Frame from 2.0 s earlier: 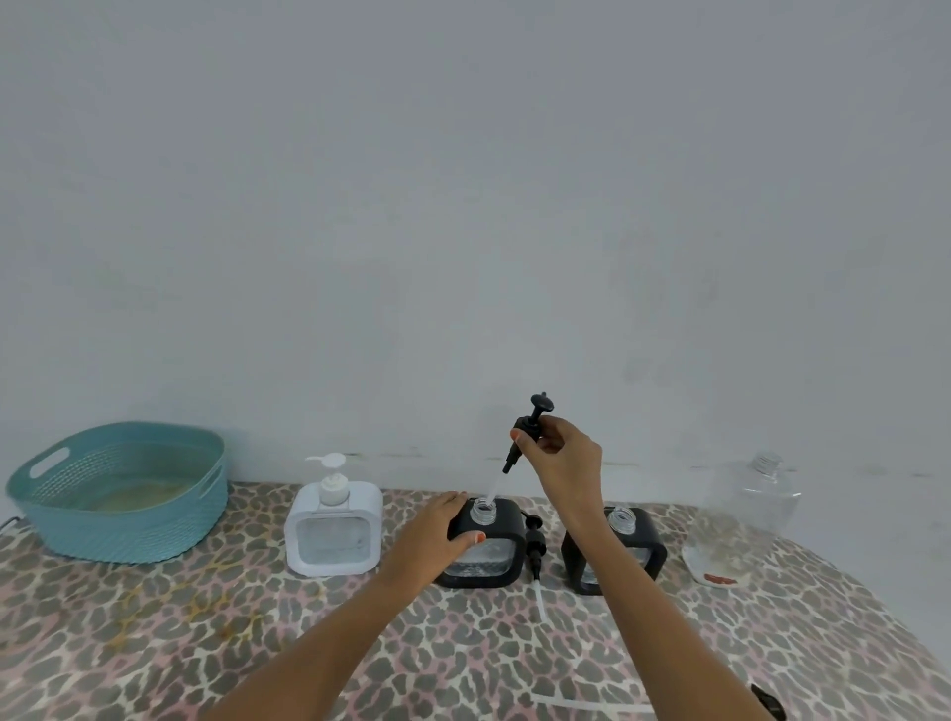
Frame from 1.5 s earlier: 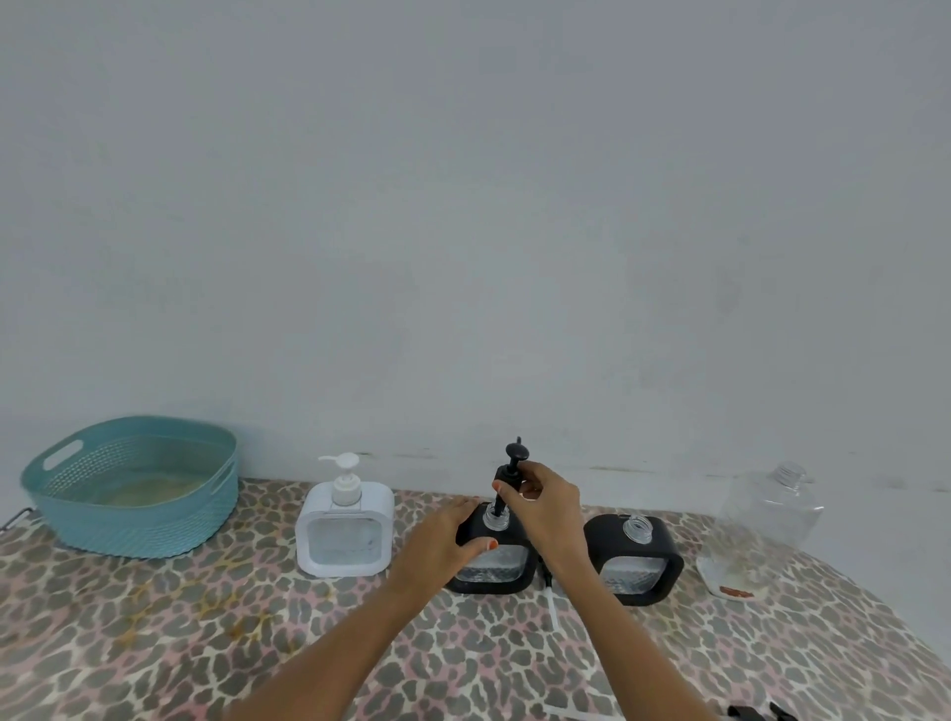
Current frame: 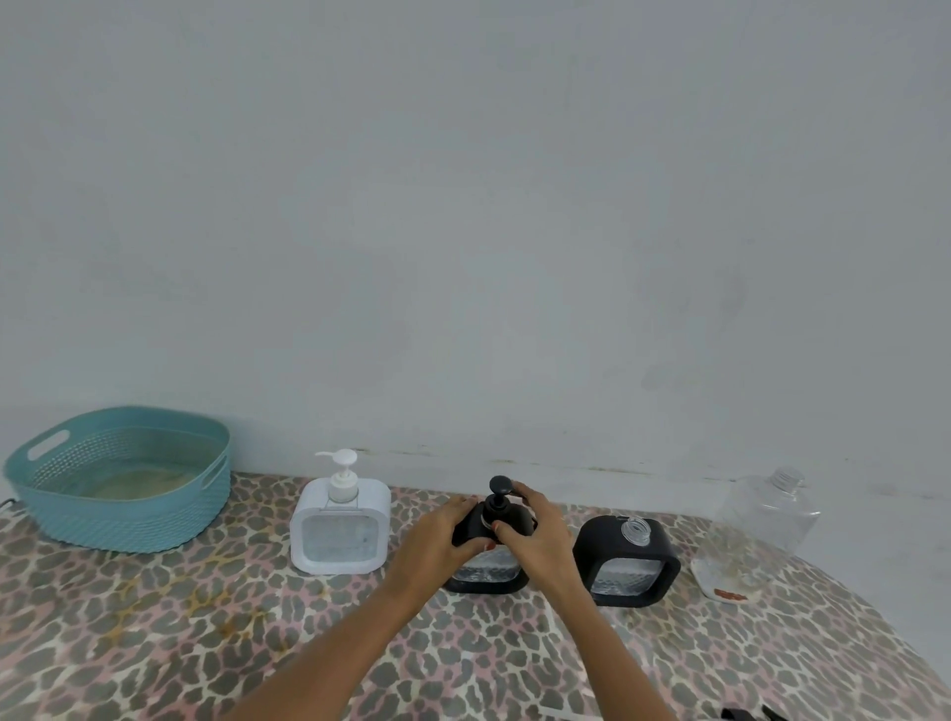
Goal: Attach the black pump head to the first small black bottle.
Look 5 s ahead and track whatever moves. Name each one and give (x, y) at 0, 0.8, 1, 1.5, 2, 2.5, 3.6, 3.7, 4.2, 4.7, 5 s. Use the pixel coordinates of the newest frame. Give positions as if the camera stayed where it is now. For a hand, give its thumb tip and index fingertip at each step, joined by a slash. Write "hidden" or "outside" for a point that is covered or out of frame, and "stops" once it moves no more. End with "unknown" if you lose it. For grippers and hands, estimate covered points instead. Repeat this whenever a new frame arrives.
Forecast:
right hand: (495, 521)/(502, 486) (490, 517)/(501, 495) (478, 509)/(503, 493) (480, 520)/(505, 508) (479, 520)/(501, 499) (482, 520)/(497, 498) (490, 519)/(491, 504) (491, 511)/(497, 498) (485, 511)/(494, 499) (480, 519)/(491, 504) (482, 510)/(498, 504)

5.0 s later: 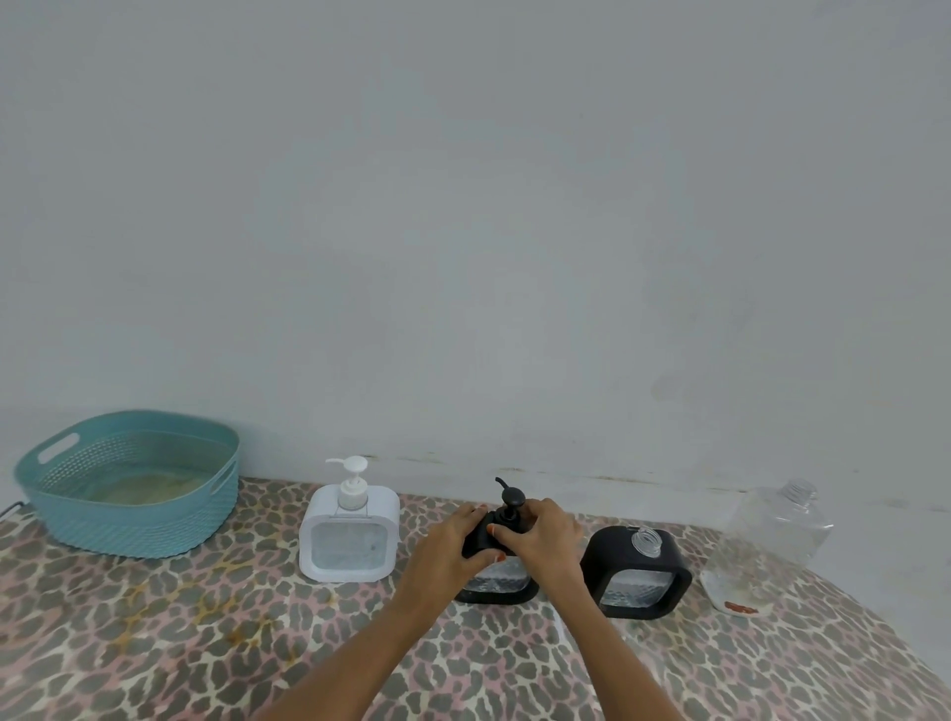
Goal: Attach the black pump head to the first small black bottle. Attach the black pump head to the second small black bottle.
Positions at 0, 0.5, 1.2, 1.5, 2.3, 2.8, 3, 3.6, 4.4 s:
black pump head: hidden hidden (554, 566) (550, 576) (605, 461) (725, 472) (741, 474) (709, 481) (651, 526)
left hand: (501, 545)/(497, 504) (501, 548)/(496, 506) (500, 543)/(492, 500) (501, 541)/(490, 499) (514, 545)/(486, 484) (592, 528)/(581, 471) (634, 541)/(629, 500) (640, 561)/(623, 516) (634, 562)/(620, 522)
right hand: (492, 519)/(507, 513) (495, 528)/(508, 509) (547, 526)/(559, 524) (560, 535)/(554, 537) (592, 460)/(615, 449) (709, 469)/(711, 479) (726, 469)/(725, 472) (699, 478)/(700, 476) (642, 533)/(654, 520)

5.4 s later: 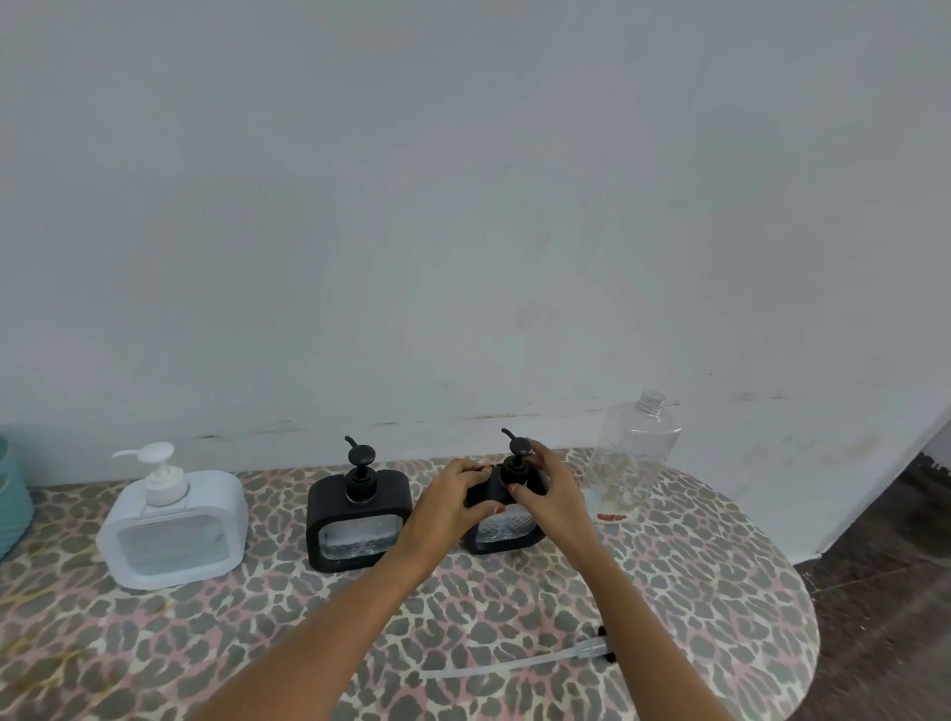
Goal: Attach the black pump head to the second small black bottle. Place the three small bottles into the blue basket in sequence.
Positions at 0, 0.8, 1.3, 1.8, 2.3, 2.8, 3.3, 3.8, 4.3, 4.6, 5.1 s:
small black square bottle: (502, 514) (502, 515) (502, 515) (504, 516) (502, 516) (499, 516) (500, 513) (516, 494) stops
left hand: (500, 499)/(488, 462) (501, 499)/(489, 461) (502, 499)/(489, 463) (503, 500)/(490, 462) (502, 497)/(488, 461) (503, 498)/(489, 459) (492, 498)/(485, 451) (430, 519)/(437, 477) (188, 556)/(210, 521) (92, 552)/(100, 528) (145, 519)/(128, 481)
right hand: (511, 484)/(517, 443) (504, 474)/(522, 456) (499, 479)/(510, 460) (503, 478)/(513, 462) (500, 471)/(518, 472) (490, 465)/(512, 472) (499, 478)/(526, 466) (454, 508)/(476, 504) (263, 547)/(271, 542) (210, 534)/(231, 505) (213, 521)/(238, 472)

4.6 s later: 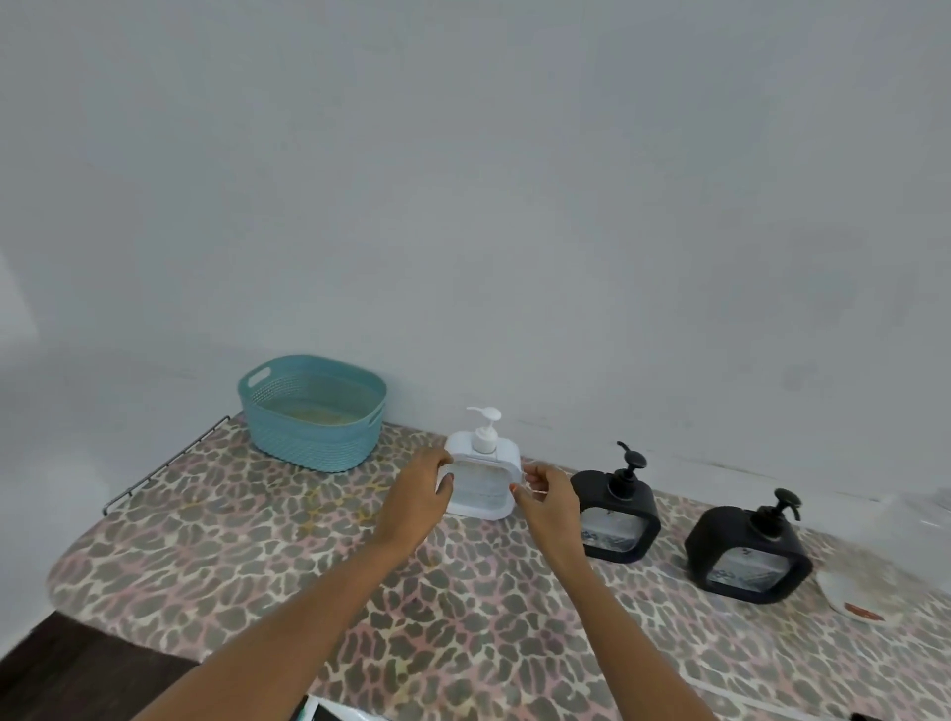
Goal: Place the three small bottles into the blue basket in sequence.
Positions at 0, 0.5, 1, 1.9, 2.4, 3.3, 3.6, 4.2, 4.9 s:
small white pump bottle: (481, 476) (479, 476) (477, 468) (352, 349) (312, 375) (298, 402) (295, 401) (295, 391) (280, 387)
left hand: (450, 469)/(451, 455) (467, 460)/(455, 431) (463, 449)/(439, 408) (330, 327)/(309, 306) (299, 361)/(270, 345) (289, 398)/(249, 378) (292, 398)/(251, 373) (286, 395)/(254, 375) (513, 463)/(502, 432)
right hand: (514, 484)/(525, 469) (501, 478)/(516, 447) (498, 465)/(508, 433) (390, 330)/(384, 330) (343, 348)/(342, 348) (322, 380)/(318, 375) (312, 397)/(315, 368) (397, 390)/(385, 386) (559, 469)/(547, 463)

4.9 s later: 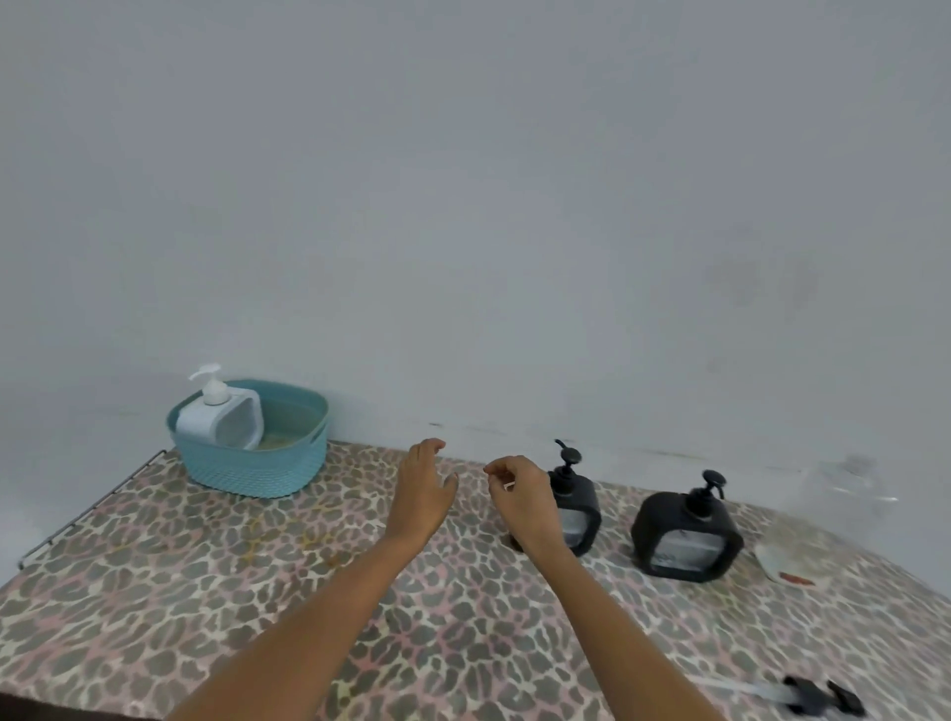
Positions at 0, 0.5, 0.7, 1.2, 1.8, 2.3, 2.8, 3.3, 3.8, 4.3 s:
black pump head: (566, 468) (566, 468) (565, 470) (564, 461) (470, 376) (314, 327) (251, 358) (255, 387) stops
small black square bottle: (571, 516) (547, 515) (550, 516) (546, 512) (463, 431) (327, 388) (277, 413) (280, 429) stops
left hand: (452, 470)/(441, 440) (547, 506)/(530, 469) (550, 504)/(533, 469) (539, 498)/(524, 456) (449, 424)/(435, 389) (300, 377)/(279, 353) (248, 406)/(224, 389) (258, 433)/(224, 416) (250, 427)/(210, 411) (252, 430)/(221, 410)
right hand: (497, 472)/(487, 467) (591, 499)/(585, 488) (584, 509)/(593, 480) (593, 502)/(591, 477) (504, 416)/(492, 400) (359, 363)/(344, 357) (296, 377)/(287, 367) (296, 400)/(291, 396) (291, 404)/(288, 398) (286, 419)/(283, 402)

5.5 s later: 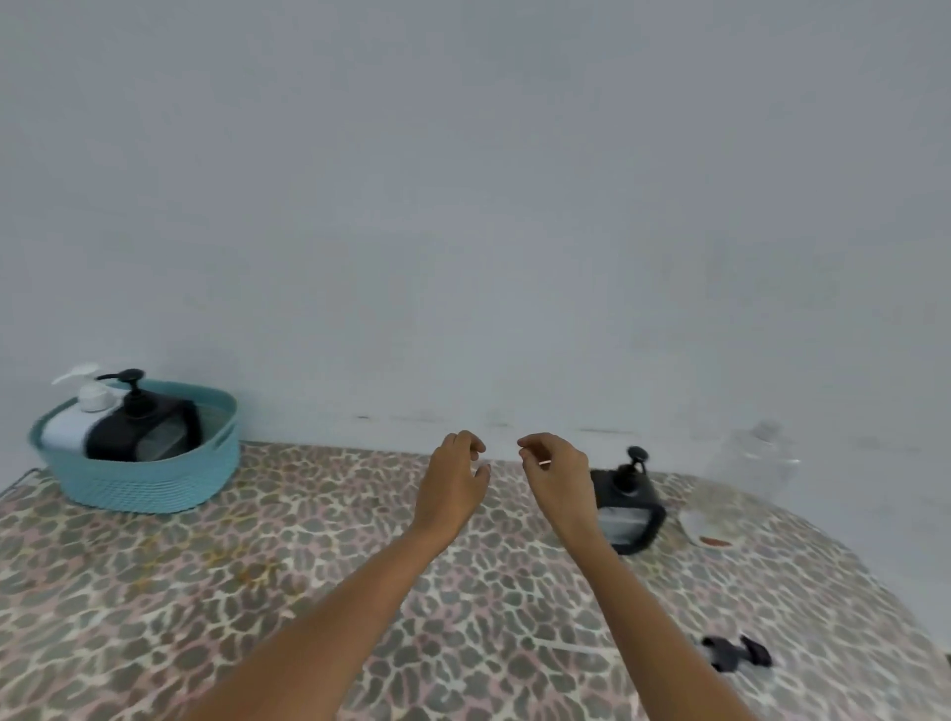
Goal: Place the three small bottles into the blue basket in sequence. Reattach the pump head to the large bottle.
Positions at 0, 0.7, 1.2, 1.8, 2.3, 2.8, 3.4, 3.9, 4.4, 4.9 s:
black pump head: (632, 468) (632, 468) (610, 453) (437, 358) (223, 314) (158, 338) (167, 389) (175, 398) stops
small black square bottle: (626, 511) (597, 516) (584, 507) (439, 418) (255, 381) (192, 404) (192, 425) (191, 430) (180, 428) (180, 428)
left hand: (485, 458)/(482, 444) (600, 510)/(585, 473) (582, 498)/(572, 459) (415, 413)/(404, 376) (211, 375)/(192, 341) (162, 396)/(123, 369) (171, 441)/(131, 421) (184, 432)/(135, 418) (171, 426)/(134, 415) (296, 417)/(277, 391)
right hand: (527, 448)/(519, 440) (659, 521)/(668, 499) (641, 502)/(631, 495) (475, 404)/(468, 401) (287, 356)/(278, 352) (226, 364)/(214, 360) (226, 402)/(217, 392) (236, 406)/(223, 399) (240, 412)/(228, 401) (353, 424)/(343, 411)

